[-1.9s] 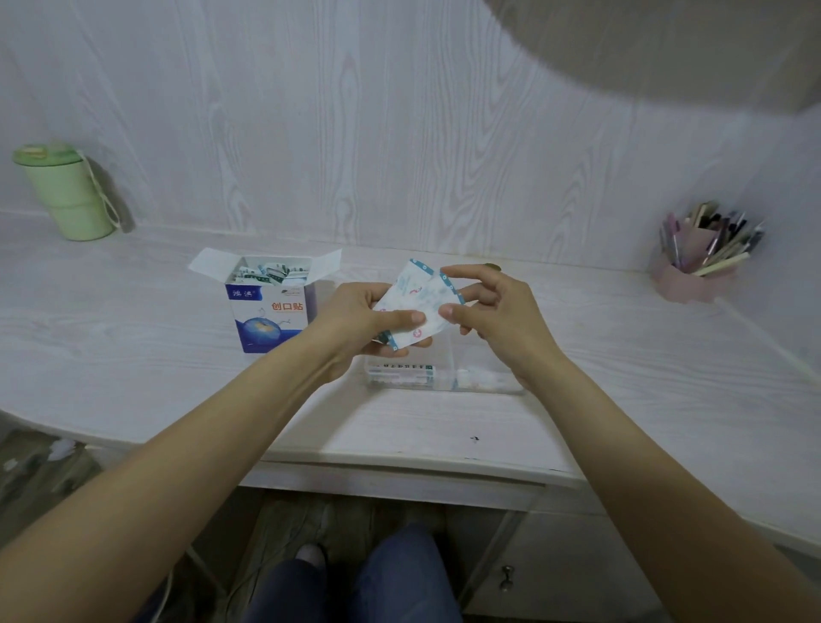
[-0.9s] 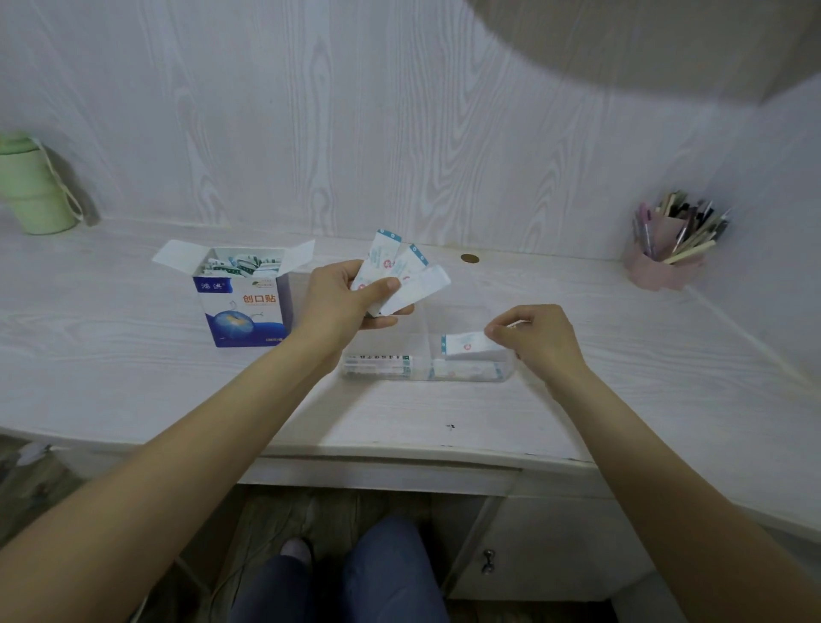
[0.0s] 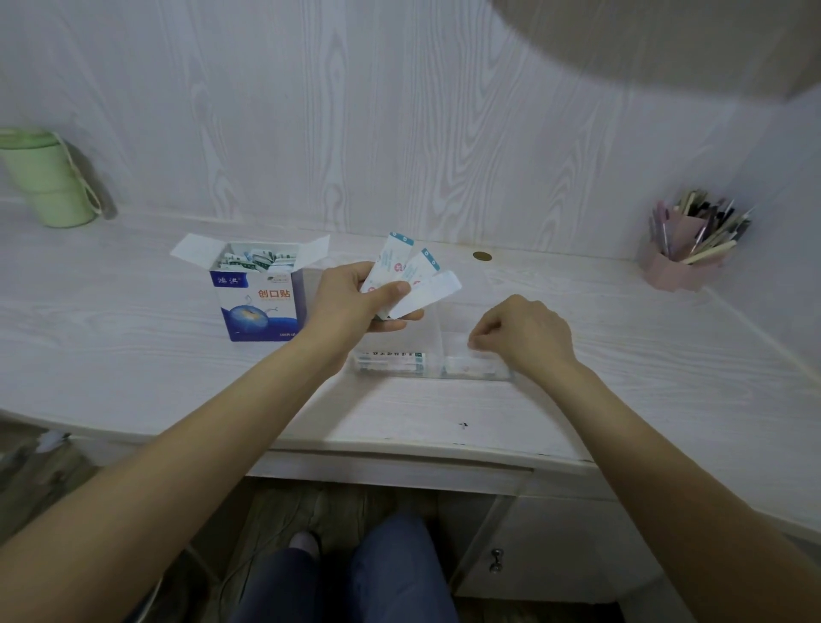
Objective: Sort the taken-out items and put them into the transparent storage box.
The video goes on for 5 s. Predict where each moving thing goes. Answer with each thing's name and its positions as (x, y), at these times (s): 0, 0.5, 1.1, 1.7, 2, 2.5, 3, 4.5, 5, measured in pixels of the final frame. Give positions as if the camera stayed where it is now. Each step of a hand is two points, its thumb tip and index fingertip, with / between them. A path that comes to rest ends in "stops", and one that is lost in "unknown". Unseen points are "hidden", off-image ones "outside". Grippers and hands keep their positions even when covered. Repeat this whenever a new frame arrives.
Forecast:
bunch of wrapped bandages: (407, 274) (366, 267) (339, 266) (341, 263) (342, 265) (399, 292) (423, 276) (421, 286) (441, 282)
green and white wrapped bandage: (430, 292) (436, 302) (385, 349) (386, 361) (390, 363) (390, 363) hidden hidden hidden
blue and white wrapped bandage: hidden (382, 272) (356, 268) (359, 266) (359, 268) (403, 311) (444, 312) (466, 365) (478, 364)
left hand: (405, 284)/(401, 265) (368, 279)/(369, 267) (345, 275)/(344, 260) (349, 271)/(350, 258) (349, 276)/(350, 262) (395, 283)/(410, 296) (435, 290)/(438, 281) (432, 299)/(436, 297) (447, 292)/(452, 293)
right hand: (480, 340)/(471, 344) (433, 272)/(426, 293) (396, 334)/(397, 334) (395, 339)/(390, 341) (392, 331)/(386, 335) (420, 296)/(425, 282) (461, 290)/(474, 301) (465, 347)/(475, 344) (507, 351)/(502, 349)

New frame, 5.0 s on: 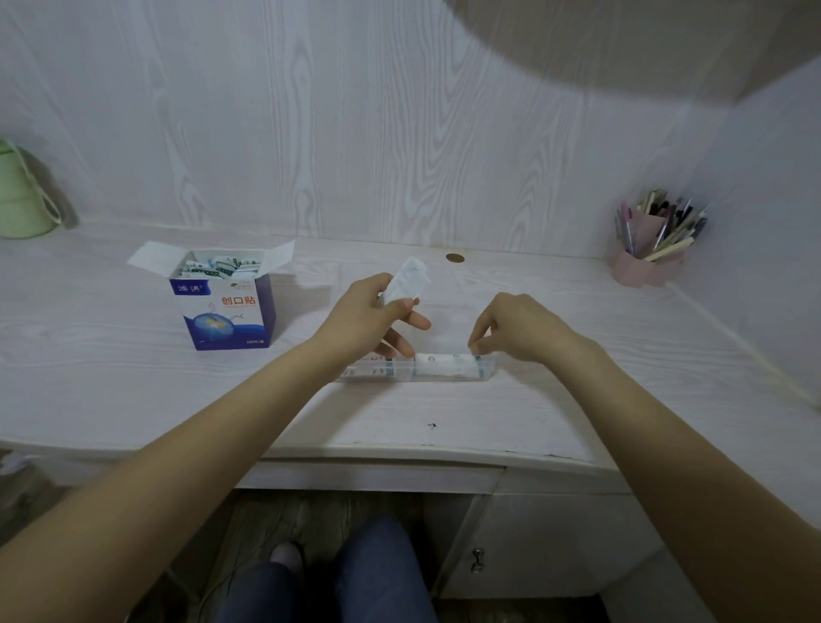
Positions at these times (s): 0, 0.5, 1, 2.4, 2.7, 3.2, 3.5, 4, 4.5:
bunch of wrapped bandages: (405, 284) (409, 284) (424, 288) (402, 296) (369, 307) (359, 329) (357, 352) (357, 367) (357, 367)
left hand: (411, 294)/(417, 295) (418, 292)/(421, 295) (426, 300)/(426, 300) (412, 312)/(416, 310) (359, 296)/(374, 324) (333, 326)/(339, 316) (337, 339)/(343, 334) (338, 345)/(344, 341) (328, 300)/(327, 297)
right hand: (475, 351)/(470, 349) (455, 352)/(449, 353) (445, 350)/(451, 348) (412, 296)/(408, 282) (386, 301)/(387, 297) (387, 329)/(383, 318) (379, 345)/(376, 341) (390, 349)/(377, 351) (362, 303)/(368, 315)

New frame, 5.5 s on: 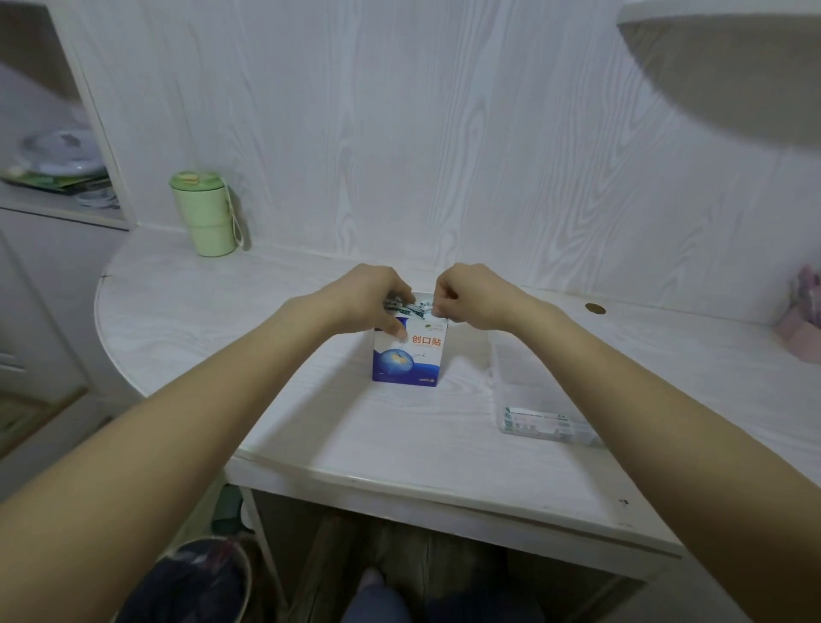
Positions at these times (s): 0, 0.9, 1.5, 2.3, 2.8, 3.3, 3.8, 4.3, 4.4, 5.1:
bunch of wrapped bandages: hidden (448, 274) (557, 330) (501, 323) (514, 328) (522, 328) (493, 311) (497, 311) (499, 312) (529, 351)
green and white wrapped bandage: hidden hidden (585, 357) (556, 408) (538, 419) (552, 425) hidden hidden hidden hidden
green and white wrapped bandage: hidden hidden hidden (533, 345) (547, 350) (557, 364) (545, 410) (541, 422) stops
left hand: (406, 334)/(412, 297) (438, 319)/(437, 271) (567, 345)/(573, 348) (498, 327)/(502, 327) (509, 331)/(522, 332) (522, 339)/(527, 350) (496, 321)/(505, 335) (500, 320)/(509, 333) (501, 322)/(510, 334) (533, 351)/(545, 367)
right hand: (436, 307)/(445, 316) (468, 246)/(466, 250) (590, 347)/(591, 322) (569, 393)/(567, 395) (544, 406)/(546, 402) (577, 332)/(564, 349) (548, 398)/(550, 396) (544, 406)/(546, 405) (542, 406)/(540, 400) (539, 355)/(539, 342)

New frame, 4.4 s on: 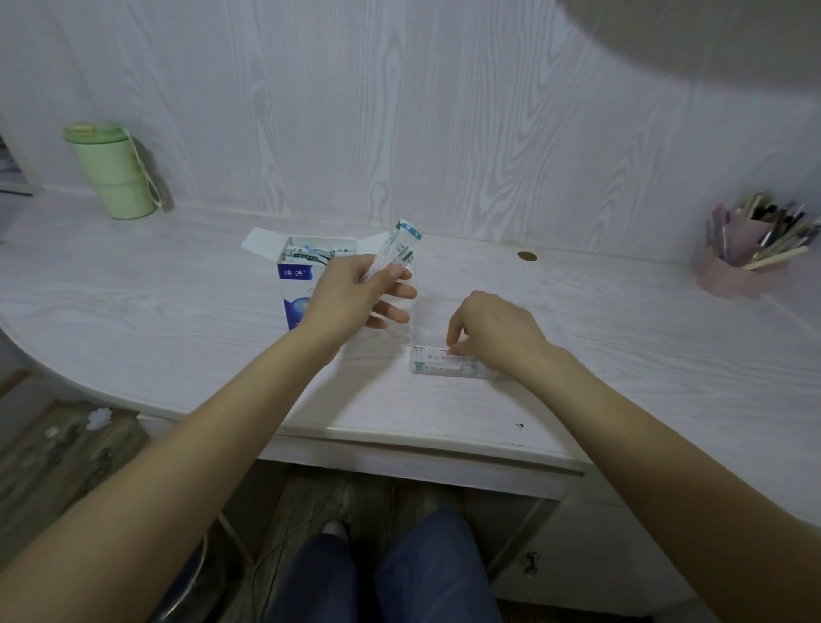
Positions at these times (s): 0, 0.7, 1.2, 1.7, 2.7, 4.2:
bunch of wrapped bandages: (395, 251) (426, 288) (398, 268) (400, 270) (465, 269) (528, 310)
green and white wrapped bandage: hidden (423, 318) (443, 347) (440, 358) (450, 359) hidden
blue and white wrapped bandage: hidden hidden (409, 274) (409, 275) (538, 325) (538, 367)
left hand: (397, 260)/(407, 273) (427, 287)/(441, 303) (389, 270)/(405, 281) (390, 270)/(404, 275) (463, 279)/(479, 293) (514, 310)/(510, 332)
right hand: (452, 345)/(450, 340) (436, 292)/(439, 279) (462, 324)/(456, 327) (447, 340)/(454, 341) (564, 318)/(560, 320) (554, 356)/(574, 342)

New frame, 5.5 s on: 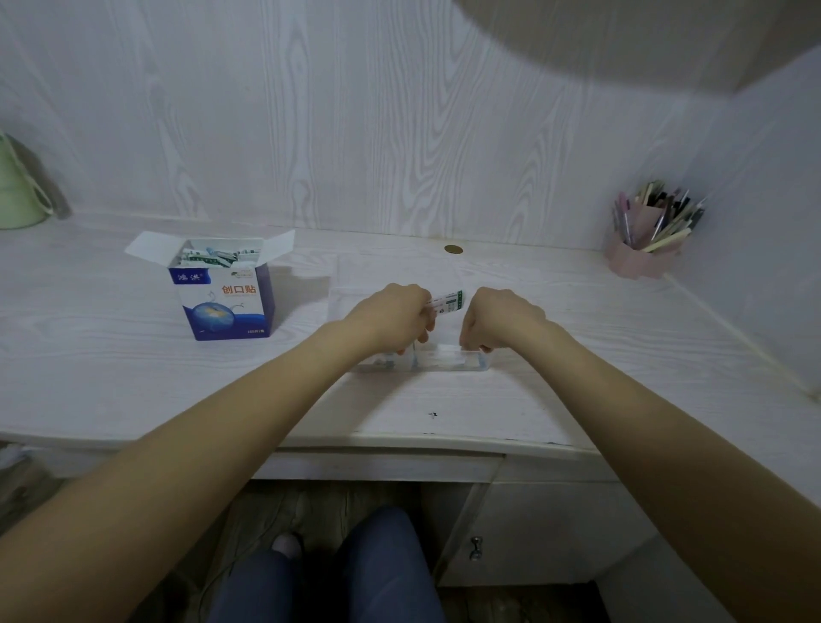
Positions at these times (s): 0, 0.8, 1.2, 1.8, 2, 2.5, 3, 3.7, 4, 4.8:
bunch of wrapped bandages: (444, 304) (448, 313) (447, 310) (450, 313) (450, 314) (451, 313) (442, 297) (369, 296) (322, 267) (290, 258)
green and white wrapped bandage: hidden hidden hidden hidden hidden hidden hidden (365, 305) (334, 298) (365, 338)
left hand: (425, 305)/(424, 327) (427, 313)/(426, 332) (425, 311)/(426, 332) (428, 314)/(427, 333) (427, 314)/(427, 333) (425, 315)/(427, 334) (425, 298)/(422, 321) (362, 286)/(382, 301) (336, 285)/(340, 284) (295, 269)/(305, 277)
right hand: (476, 342)/(468, 335) (473, 338)/(491, 331) (471, 329)/(467, 324) (470, 337)/(470, 333) (479, 344)/(477, 349) (490, 349)/(482, 339) (482, 345)/(490, 337) (386, 294)/(392, 272) (363, 296)/(363, 265) (391, 329)/(389, 328)

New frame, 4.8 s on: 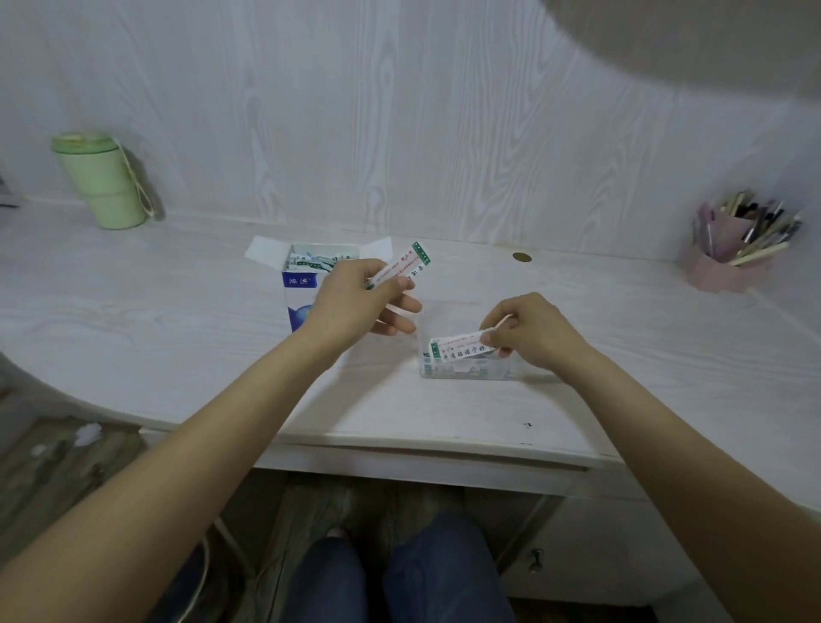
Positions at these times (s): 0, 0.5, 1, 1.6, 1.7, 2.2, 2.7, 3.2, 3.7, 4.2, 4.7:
bunch of wrapped bandages: (400, 266) (421, 279) (462, 304) (453, 355) (453, 358) (453, 361) (453, 361) hidden hidden hidden hidden
green and white wrapped bandage: (463, 346) (453, 360) (456, 359) hidden hidden hidden hidden hidden hidden hidden hidden
bunch of wrapped bandages: hidden hidden hidden hidden hidden hidden hidden hidden (311, 255) (307, 240) (335, 202)
left hand: (403, 277)/(412, 284) (407, 284)/(422, 300) (434, 302)/(431, 307) (433, 339)/(433, 336) (437, 344)/(432, 338) (436, 315)/(434, 316) (321, 299)/(309, 226) (296, 241)/(311, 250) (306, 254)/(310, 255) (294, 216)/(304, 217) (329, 162)/(333, 174)
right hand: (483, 337)/(482, 337) (469, 345)/(470, 348) (482, 295)/(476, 301) (467, 344)/(468, 343) (465, 346)/(469, 346) (461, 315)/(467, 323) (357, 235)/(348, 235) (353, 258)/(344, 260) (353, 255)/(348, 258) (347, 248)/(337, 247) (322, 202)/(322, 208)

